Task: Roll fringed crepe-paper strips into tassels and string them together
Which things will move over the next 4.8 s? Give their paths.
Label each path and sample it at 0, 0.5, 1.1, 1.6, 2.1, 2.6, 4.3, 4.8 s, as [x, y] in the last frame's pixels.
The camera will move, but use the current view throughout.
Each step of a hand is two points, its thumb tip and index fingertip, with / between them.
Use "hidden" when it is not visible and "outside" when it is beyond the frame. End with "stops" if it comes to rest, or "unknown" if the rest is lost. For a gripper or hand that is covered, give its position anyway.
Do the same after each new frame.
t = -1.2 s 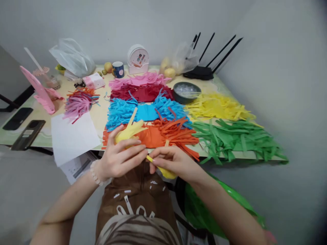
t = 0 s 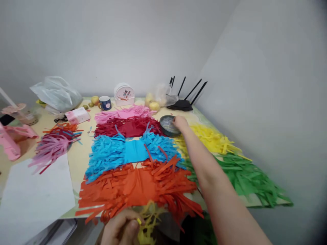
yellow fringed crepe-paper strip: [135, 220] [139, 221] [131, 225] [134, 238] [133, 242] [134, 233] [55, 147] [55, 147]
right hand: [169, 113]/[170, 114] [153, 157]/[150, 155] outside/[129, 240] outside/[129, 244] outside/[127, 244] outside/[128, 240] [263, 196]/[250, 188] [254, 184]/[245, 181]

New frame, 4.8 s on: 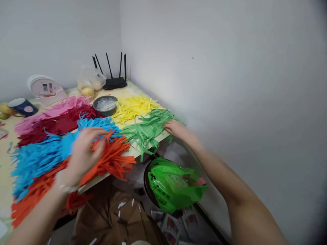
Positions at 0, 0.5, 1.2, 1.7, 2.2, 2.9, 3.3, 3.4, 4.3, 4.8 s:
green fringed crepe-paper strip: [152, 127] [155, 125] [151, 125] [127, 114] [23, 114] [45, 187] [52, 201] [52, 201] [58, 198] [54, 197]
left hand: [121, 138]/[124, 136] [156, 136]/[155, 133] [150, 121]/[150, 120] [113, 109]/[112, 111] outside outside outside outside [6, 236]/outside outside
right hand: [164, 129]/[162, 129] [163, 127]/[162, 128] [158, 130]/[153, 127] [160, 127]/[154, 123] [133, 129]/[130, 121] [16, 222]/[26, 216] [33, 212]/[26, 216] [44, 210]/[30, 221] [42, 214]/[54, 211] [37, 210]/[51, 203]

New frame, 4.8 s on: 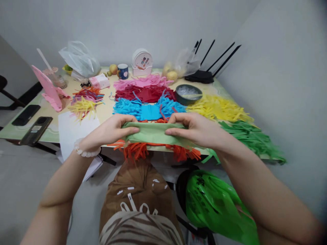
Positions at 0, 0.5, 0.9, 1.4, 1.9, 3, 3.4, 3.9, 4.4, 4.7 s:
green fringed crepe-paper strip: [152, 133] [150, 134] [150, 132] [153, 135] [153, 135] [152, 137] [151, 136] [151, 137] [151, 139] [154, 141]
left hand: [143, 132]/[137, 135] [131, 135]/[133, 139] [130, 133]/[138, 128] [140, 134]/[136, 138] [135, 136]/[136, 143] [140, 137]/[136, 136] [136, 136]/[136, 138] [139, 139]/[141, 133] [140, 142]/[145, 134] [148, 142]/[144, 148]
right hand: [165, 131]/[170, 133] [172, 134]/[167, 139] [173, 130]/[166, 131] [166, 132]/[169, 136] [173, 135]/[171, 142] [166, 136]/[166, 135] [168, 137]/[164, 138] [164, 138]/[160, 135] [165, 138]/[160, 136] [163, 142]/[158, 139]

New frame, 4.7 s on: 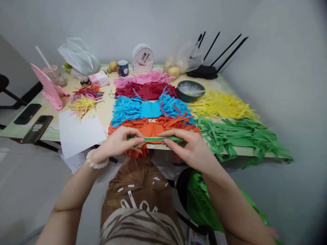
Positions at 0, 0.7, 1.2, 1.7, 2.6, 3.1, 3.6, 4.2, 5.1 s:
green fringed crepe-paper strip: [153, 140] [152, 136] [153, 139] [157, 147] [172, 133] [174, 131] [163, 139] [152, 149] [148, 161]
left hand: [147, 140]/[143, 146] [142, 138]/[149, 135] [138, 144]/[145, 149] [152, 148]/[153, 150] [163, 138]/[170, 133] [161, 142]/[171, 144] [161, 136]/[160, 141] [152, 143]/[153, 144] [150, 151]/[151, 153]
right hand: [163, 140]/[157, 137] [164, 138]/[161, 134] [167, 142]/[162, 145] [170, 154]/[158, 157] [166, 139]/[163, 140] [192, 76]/[191, 80] [186, 78]/[186, 79] [153, 143]/[156, 141] [151, 147]/[152, 149]

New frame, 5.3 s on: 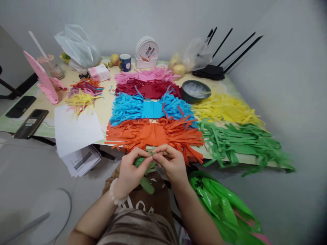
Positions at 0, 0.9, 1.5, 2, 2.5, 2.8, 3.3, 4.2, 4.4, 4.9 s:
green fringed crepe-paper strip: [147, 168] [147, 168] [108, 166] [71, 100] [74, 102] stops
orange fringed crepe-paper strip: [153, 133] [153, 133] [153, 133] [153, 133] [153, 133] [153, 133] [159, 134] [83, 103] [92, 111] [127, 143]
left hand: [150, 157]/[149, 160] [153, 158]/[153, 154] [98, 145]/[102, 151] [91, 99]/[91, 101] [99, 106]/[103, 105] [156, 143]/[155, 139] [156, 137]/[155, 136] [73, 100]/[74, 104] unknown
right hand: [150, 154]/[152, 155] [152, 152]/[153, 154] [152, 145]/[149, 143] [155, 143]/[153, 142] [162, 143]/[159, 143] [162, 141]/[161, 142] [163, 137]/[162, 137] [156, 145]/[151, 140] [159, 147]/[151, 141] [131, 148]/[124, 123]

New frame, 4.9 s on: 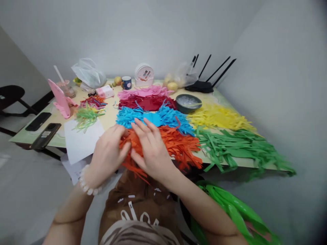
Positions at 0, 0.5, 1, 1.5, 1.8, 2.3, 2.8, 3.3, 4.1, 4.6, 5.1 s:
orange fringed crepe-paper strip: [131, 144] [148, 141] [151, 140] [152, 142] [153, 142] [153, 141] [152, 142] [152, 141] [151, 142] [151, 141] [150, 145]
left hand: [125, 140]/[127, 141] [122, 144]/[133, 137] [125, 144]/[138, 145] [146, 144]/[143, 148] [144, 143]/[137, 150] [135, 139]/[138, 142] [141, 139]/[132, 145] [142, 141]/[138, 141] [143, 141]/[136, 143] [142, 142]/[143, 140] [139, 146]/[141, 150]
right hand: [135, 146]/[130, 127] [171, 140]/[157, 135] [169, 138]/[165, 146] [175, 142]/[164, 150] [162, 146]/[158, 139] [165, 141]/[167, 142] [168, 144]/[164, 147] [164, 139]/[164, 140] [163, 142]/[159, 141] [161, 141]/[158, 139] [165, 146]/[158, 149]

